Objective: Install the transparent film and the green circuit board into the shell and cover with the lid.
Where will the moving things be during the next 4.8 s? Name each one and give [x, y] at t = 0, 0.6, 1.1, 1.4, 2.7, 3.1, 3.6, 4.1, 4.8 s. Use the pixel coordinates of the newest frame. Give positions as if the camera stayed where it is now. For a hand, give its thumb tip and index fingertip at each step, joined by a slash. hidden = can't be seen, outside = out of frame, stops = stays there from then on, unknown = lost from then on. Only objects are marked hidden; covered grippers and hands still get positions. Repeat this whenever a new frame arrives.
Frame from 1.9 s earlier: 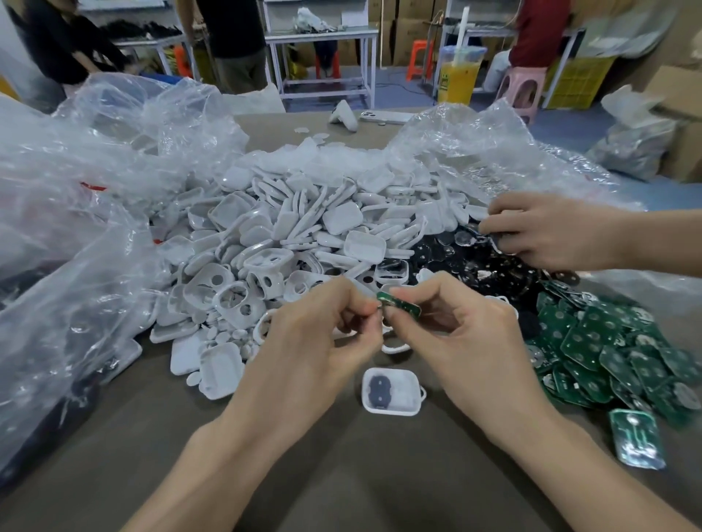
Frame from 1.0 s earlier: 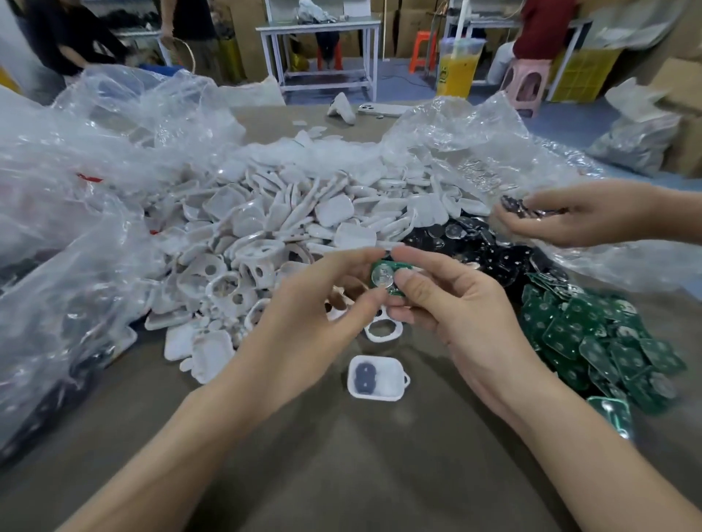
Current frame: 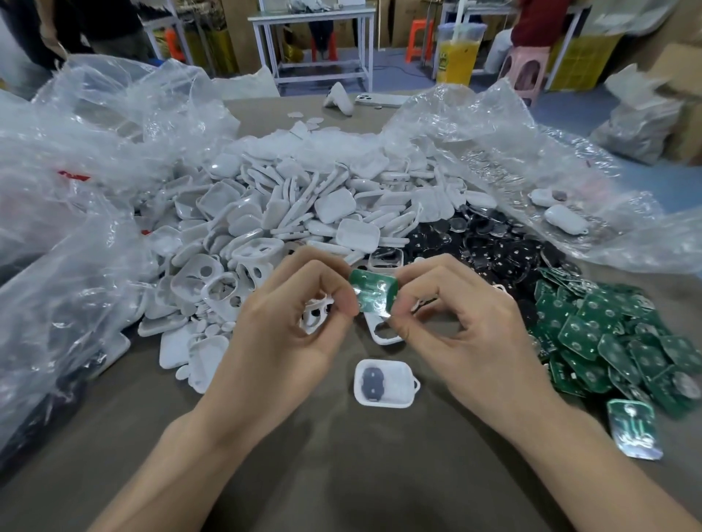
green circuit board: [373, 292] [377, 295] [378, 283] [383, 291] [307, 291] [389, 370] [388, 384] [392, 385] [386, 388]
white shell with loop and button pad: [385, 383] [385, 383] [385, 383] [385, 383] [385, 383] [399, 384] [394, 382] [393, 384] [388, 387]
left hand: [350, 295]/[350, 307] [376, 304]/[379, 288] [365, 288]/[360, 306] [382, 306]/[379, 278] [298, 288]/[295, 300] [385, 396]/[378, 380] [382, 410]/[377, 390] [378, 411]/[380, 394] [377, 420]/[377, 351]
right hand: [390, 313]/[395, 317] [384, 300]/[397, 289] [401, 284]/[382, 268] [404, 284]/[386, 267] [389, 416]/[374, 326] [399, 412]/[381, 317] [398, 412]/[383, 340] [394, 409]/[383, 374] [391, 394]/[374, 377]

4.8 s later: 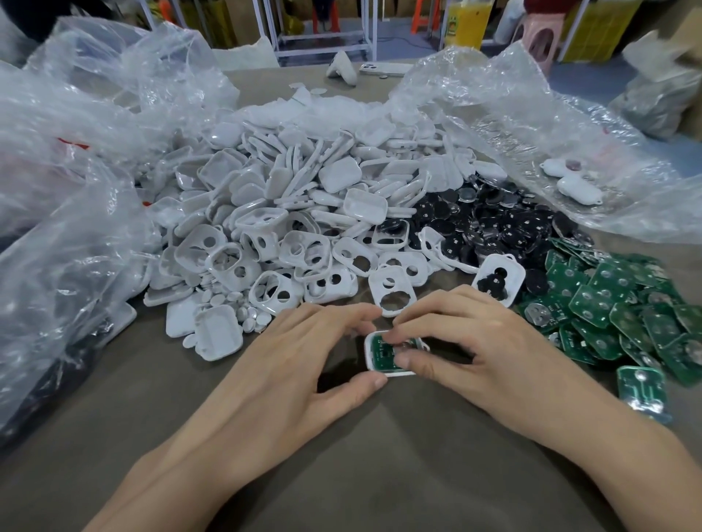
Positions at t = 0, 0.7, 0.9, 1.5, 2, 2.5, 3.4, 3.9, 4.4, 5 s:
left hand: [384, 383]/[384, 317] [384, 378]/[381, 315] [384, 379]/[381, 315] [384, 378]/[383, 316] [385, 372]/[385, 354] [383, 373]/[383, 348] [385, 377]/[378, 344] [385, 376]/[378, 357] [384, 377]/[374, 346] [385, 374]/[373, 363]
right hand: [399, 358]/[381, 343] [405, 354]/[396, 342] [406, 362]/[393, 342] [398, 363]/[392, 346] [397, 362]/[389, 343] [402, 359]/[387, 340] [392, 360]/[391, 346] [402, 374]/[388, 344] [399, 375]/[384, 343] [399, 366]/[385, 344]

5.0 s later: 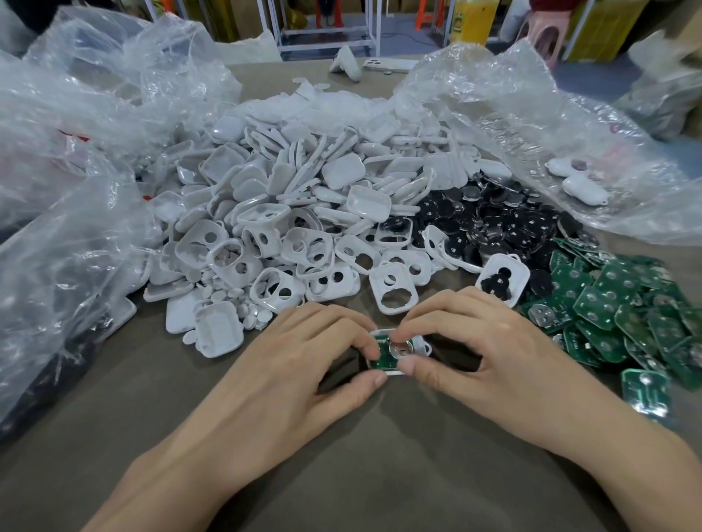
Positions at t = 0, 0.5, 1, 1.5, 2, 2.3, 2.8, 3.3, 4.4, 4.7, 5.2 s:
white plastic lid: [369, 203] [369, 203] [369, 203] [369, 203] [369, 203] [369, 203] [369, 203] [369, 203] [367, 216] [359, 209] [354, 211]
white shell with black button insert: [502, 279] [502, 279] [502, 279] [502, 279] [508, 278] [495, 280] [502, 265] hidden [518, 261] hidden hidden
left hand: [387, 373]/[375, 361] [385, 373]/[376, 357] [386, 375]/[379, 342] [385, 374]/[383, 326] [355, 301]/[356, 287] [384, 276]/[382, 274] [310, 223]/[308, 206] [298, 228]/[289, 197] [358, 231]/[351, 201] [339, 214]/[339, 191] [349, 217]/[345, 194]
right hand: [402, 365]/[387, 342] [402, 356]/[388, 338] [403, 348]/[392, 329] [428, 309]/[407, 300] [489, 272]/[474, 244] [475, 294]/[472, 258] [468, 262]/[469, 234] [375, 217]/[385, 187] [370, 230]/[372, 202] [372, 204]/[359, 182] [372, 208]/[357, 193]

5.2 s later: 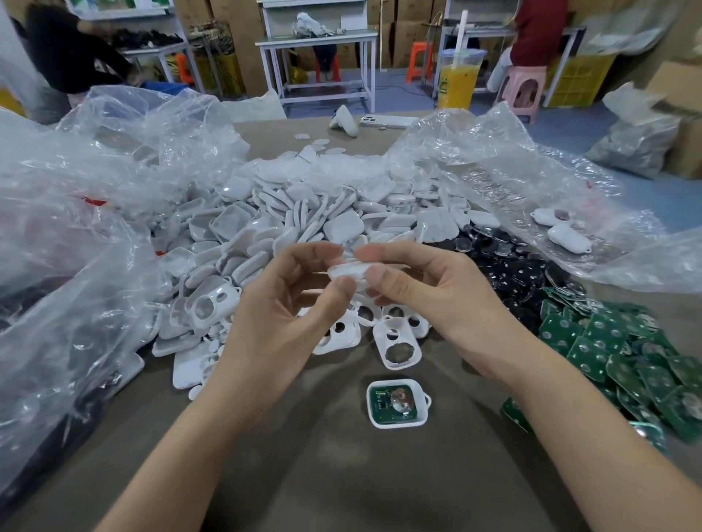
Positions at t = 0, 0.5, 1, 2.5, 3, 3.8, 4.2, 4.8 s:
white plastic lid: [353, 272] [359, 279] [358, 272] [353, 271] [358, 268] [378, 281] [371, 283] [383, 280]
left hand: [349, 281]/[345, 258] [350, 288]/[349, 255] [339, 261]/[350, 264] [329, 264]/[345, 268] [328, 262]/[347, 263] [368, 305]/[374, 267] [369, 293]/[371, 269] [380, 307]/[384, 276]
right hand: [370, 273]/[356, 256] [367, 284]/[354, 252] [380, 257]/[354, 262] [385, 283]/[357, 250] [392, 269]/[364, 253] [370, 276]/[354, 265] [375, 275]/[357, 264] [373, 267]/[366, 256]

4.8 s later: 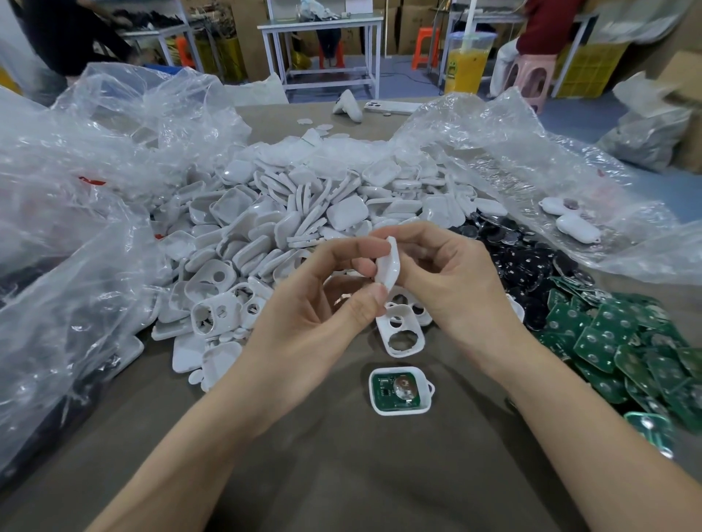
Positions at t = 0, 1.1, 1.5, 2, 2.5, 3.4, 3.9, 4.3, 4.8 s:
white shell with loop and button pad: [399, 390] [399, 390] [399, 390] [407, 400] [402, 396] [400, 399] [399, 398] [405, 354] [407, 349]
white plastic lid: [388, 265] [346, 328] [395, 374] [400, 389] [401, 388] [401, 392] [400, 391] [407, 348] [411, 342]
left hand: [385, 291]/[390, 260] [347, 354]/[348, 322] [398, 401]/[398, 372] [407, 425]/[399, 389] [400, 416]/[398, 393] [401, 415]/[398, 404] [402, 414]/[398, 393] [405, 371]/[403, 306] [412, 357]/[408, 325]
right hand: [378, 252]/[371, 240] [424, 318]/[406, 285] [412, 426]/[390, 320] [415, 424]/[385, 328] [407, 420]/[380, 333] [409, 417]/[411, 399] [407, 415]/[415, 404] [402, 382]/[402, 355] [427, 333]/[397, 324]

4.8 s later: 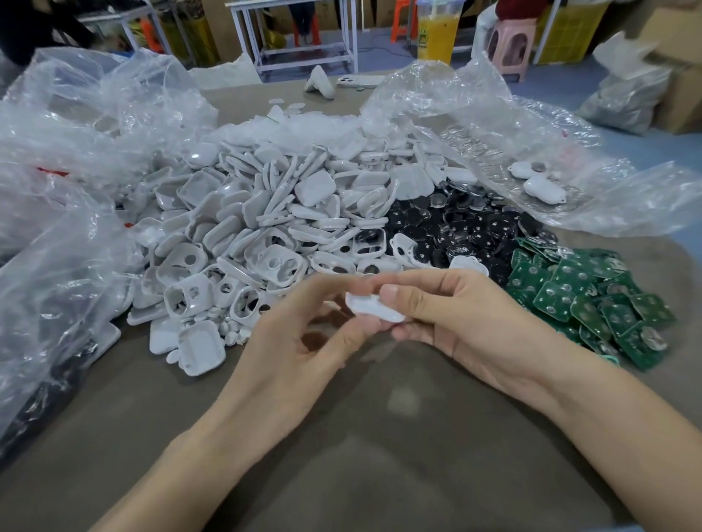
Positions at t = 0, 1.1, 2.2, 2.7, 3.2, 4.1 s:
white shell with loop and button pad: [375, 313] [366, 318] [362, 285] [366, 287] [357, 297] [358, 297]
white plastic lid: [374, 304] [366, 311] hidden hidden hidden [360, 285]
left hand: [373, 317]/[370, 288] [364, 321]/[365, 300] [357, 286]/[366, 265] [326, 290]/[359, 272] [357, 308]/[360, 289] [357, 287]/[360, 286]
right hand: [388, 294]/[362, 289] [375, 318]/[370, 304] [379, 283]/[360, 263] [382, 294]/[362, 266] [368, 291]/[352, 277] [363, 298]/[350, 278]

